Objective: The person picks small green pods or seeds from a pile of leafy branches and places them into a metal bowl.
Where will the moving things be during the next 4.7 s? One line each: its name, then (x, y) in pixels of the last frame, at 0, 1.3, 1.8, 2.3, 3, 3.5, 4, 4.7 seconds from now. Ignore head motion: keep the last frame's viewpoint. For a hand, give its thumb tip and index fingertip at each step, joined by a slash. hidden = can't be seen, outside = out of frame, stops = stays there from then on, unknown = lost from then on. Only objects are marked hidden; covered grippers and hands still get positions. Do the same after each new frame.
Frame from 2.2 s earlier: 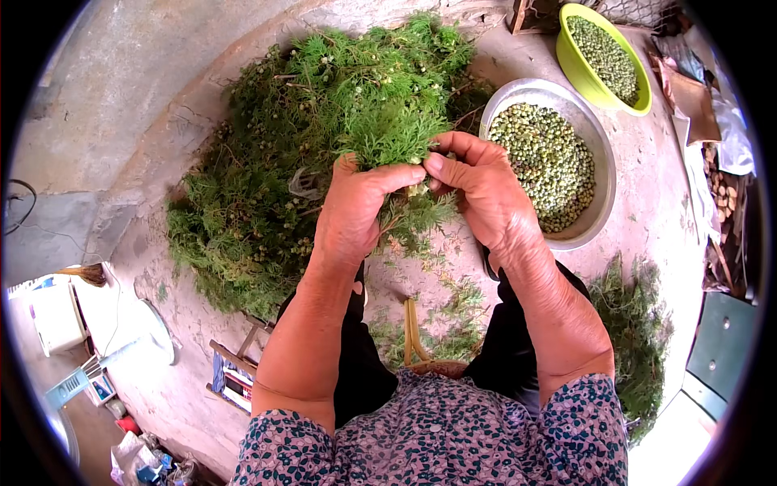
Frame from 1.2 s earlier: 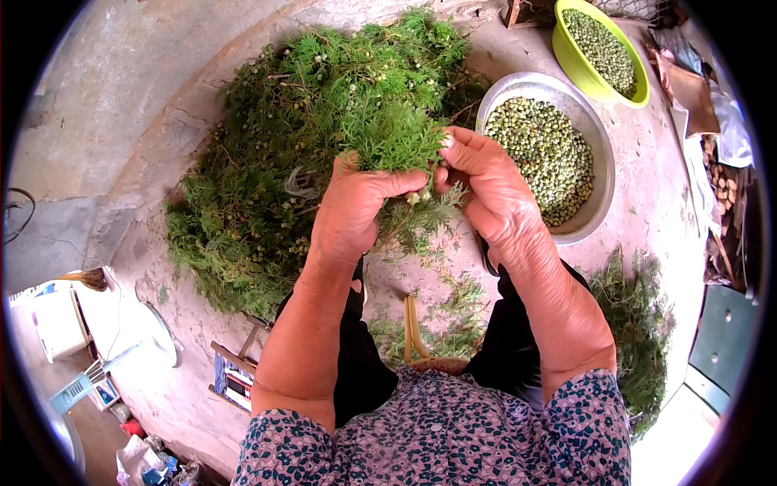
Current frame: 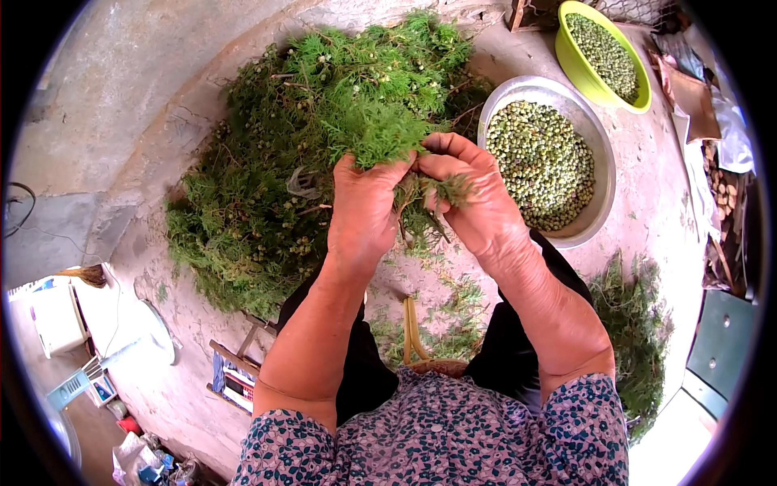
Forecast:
leafy green cypress sprig: (382, 148) (391, 148) (398, 148) (390, 151) (332, 183) (299, 205) (302, 211) (312, 204)
left hand: (409, 149)/(402, 134) (419, 150)/(411, 130) (412, 156)/(402, 143) (399, 143)/(411, 134) (288, 123)/(294, 134) (260, 146)/(262, 154) (264, 153)/(276, 148) (277, 148)/(293, 139)
right hand: (423, 158)/(422, 147) (446, 157)/(446, 139) (434, 166)/(434, 152) (492, 128)/(481, 128) (571, 125)/(566, 118) (420, 247)/(416, 239) (421, 249)/(420, 244) (416, 262)/(409, 255)

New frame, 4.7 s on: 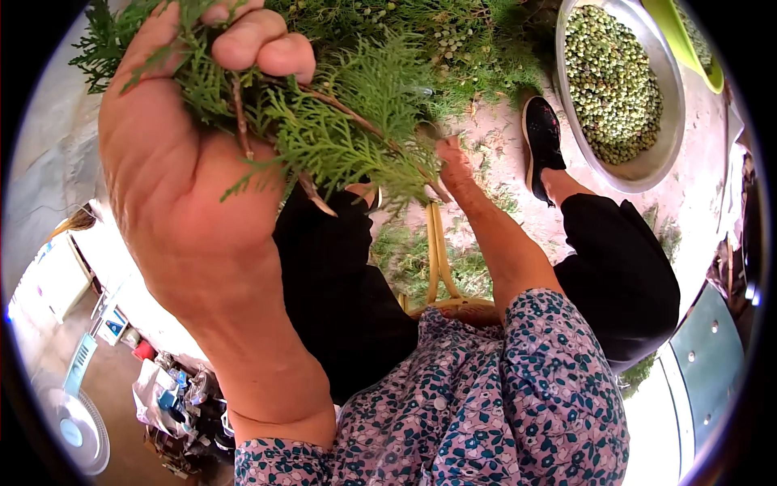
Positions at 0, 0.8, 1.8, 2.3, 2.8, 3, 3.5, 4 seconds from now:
leafy green cypress sprig: (291, 103) (353, 36) (419, 247) (425, 252) (456, 185) (617, 157) hidden hidden
left hand: outside (380, 4)/outside (416, 231)/(437, 224) (424, 233)/(450, 208) (476, 213)/(483, 179) (454, 201)/(455, 159) (266, 41)/(279, 22) (172, 14)/(184, 2)
right hand: (445, 158)/(437, 148) (503, 108)/(489, 98) (582, 226)/(571, 210) (518, 294)/(488, 204) (498, 210)/(482, 169) (628, 188)/(634, 155) (688, 256)/(695, 241) (492, 87)/(489, 81)

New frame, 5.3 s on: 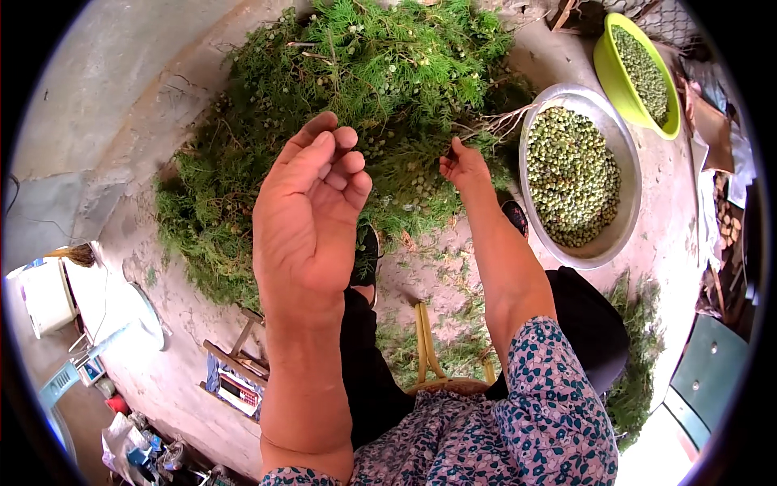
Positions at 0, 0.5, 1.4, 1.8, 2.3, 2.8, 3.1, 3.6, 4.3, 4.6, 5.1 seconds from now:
large cypress branch with pale woody stem: (443, 148) (401, 129) (454, 135) (465, 133) (534, 109) (501, 151) (452, 194) (478, 155) (440, 236) (421, 268) (417, 278)
cypress sprig with pale green pods: hidden hidden hidden (388, 140) (374, 145) (272, 130) (252, 152) (295, 146) (265, 161) (276, 176) (297, 174)
left hand: (320, 138)/(328, 120) (353, 129)/(348, 107) (379, 148)/(373, 117) (409, 148)/(404, 128) (390, 135)/(382, 104) (253, 115)/(252, 98) (230, 122)/(233, 103) (318, 115)/(312, 91) (224, 106)/(244, 102) (230, 115)/(247, 112) (252, 111)/(266, 116)
right hand: (453, 137)/(452, 145) (393, 136)/(394, 140) (455, 148)/(451, 137) (462, 147)/(453, 130) (517, 105)/(518, 101) (517, 153)/(506, 138) (475, 185)/(476, 182) (463, 148)/(493, 169) (462, 228)/(471, 238) (430, 275)/(454, 279) (431, 292)/(433, 290)

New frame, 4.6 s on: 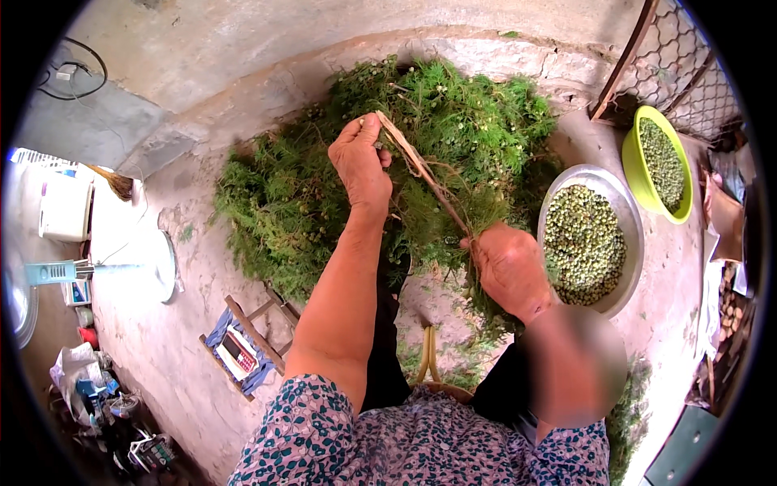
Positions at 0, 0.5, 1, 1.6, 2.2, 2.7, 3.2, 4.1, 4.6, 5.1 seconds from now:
large cypress branch with pale woody stem: (466, 233) (460, 246) (490, 232) (514, 191) (479, 195) (491, 194) (504, 173) (519, 168) hidden hidden
cypress sprig with pale green pods: (382, 164) (392, 171) (394, 185) (437, 209) (454, 228) (439, 235) (451, 248) (449, 249) (456, 218) (482, 203)
left hand: (370, 114)/(378, 118) (379, 119)/(385, 126) (399, 126)/(400, 138) (472, 179)/(473, 181) (487, 205)/(484, 216) (493, 233)/(483, 239) (469, 185)/(475, 196) (455, 179)/(461, 196) (427, 143)/(439, 151) (407, 123)/(460, 133)
right hand: (468, 246)/(483, 254) (466, 258)/(467, 260) (502, 243)/(505, 250) (533, 185)/(523, 187) (485, 166)/(473, 174) (503, 175)/(494, 178) (517, 152)/(506, 158) (531, 140)/(519, 140) (457, 207)/(453, 215) (483, 203)/(475, 210)

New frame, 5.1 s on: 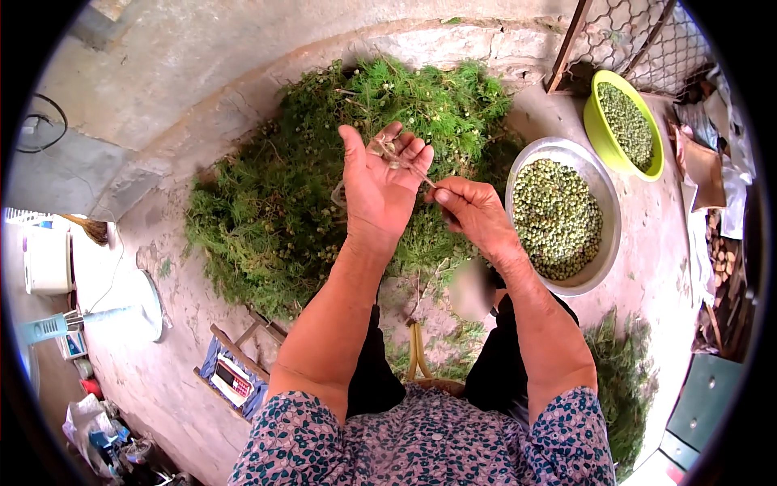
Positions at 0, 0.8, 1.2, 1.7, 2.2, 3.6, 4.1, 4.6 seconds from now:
cypress sprig with pale green pods: (435, 194) (459, 221) (491, 180) (431, 159) (418, 128) (440, 141) (444, 148) (424, 136)
left hand: (345, 129)/(400, 129) (426, 126)/(467, 107) (408, 131)/(423, 146) (439, 155)/(438, 155) (427, 147)/(415, 150) (435, 172)/(433, 182) (438, 177)/(440, 186) (424, 162)/(441, 168)
right hand: (436, 194)/(429, 203) (445, 187)/(436, 196) (494, 153)/(485, 151) (459, 251)/(449, 251) (463, 205)/(456, 197) (535, 139)/(522, 133) (485, 175)/(482, 165) (512, 160)/(507, 155)

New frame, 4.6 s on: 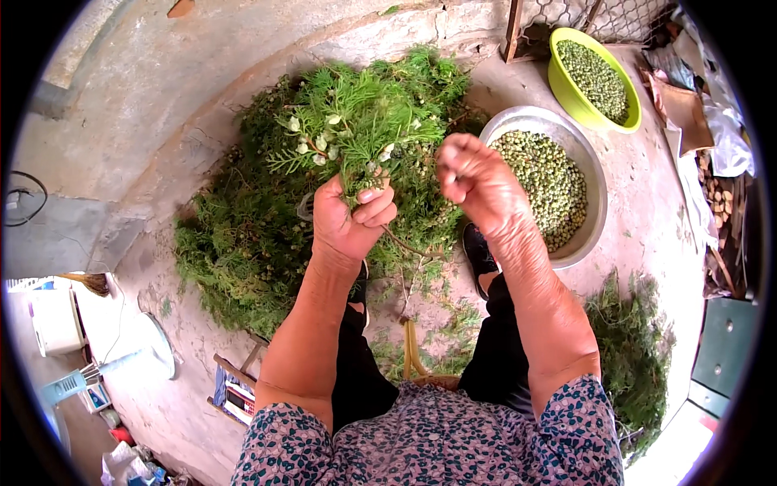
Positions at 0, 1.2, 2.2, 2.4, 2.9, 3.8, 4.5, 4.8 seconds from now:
cypress sprig with pale green pods: (350, 143) (372, 148) (378, 146) (374, 146) (385, 150) (382, 158) (391, 158) (385, 152)
left hand: (357, 170)/(372, 172) (378, 174)/(396, 181) (382, 178)/(394, 182) (382, 170)/(391, 179) (386, 180)/(396, 188) (385, 186)/(388, 200) (392, 190)/(399, 210) (407, 198)/(413, 202)
right hand: (450, 146)/(445, 141) (429, 155)/(419, 160) (409, 171)/(406, 175) (429, 158)/(421, 164) (430, 150)/(434, 145) (455, 137)/(453, 142) (427, 177)/(425, 177) (473, 143)/(465, 139)

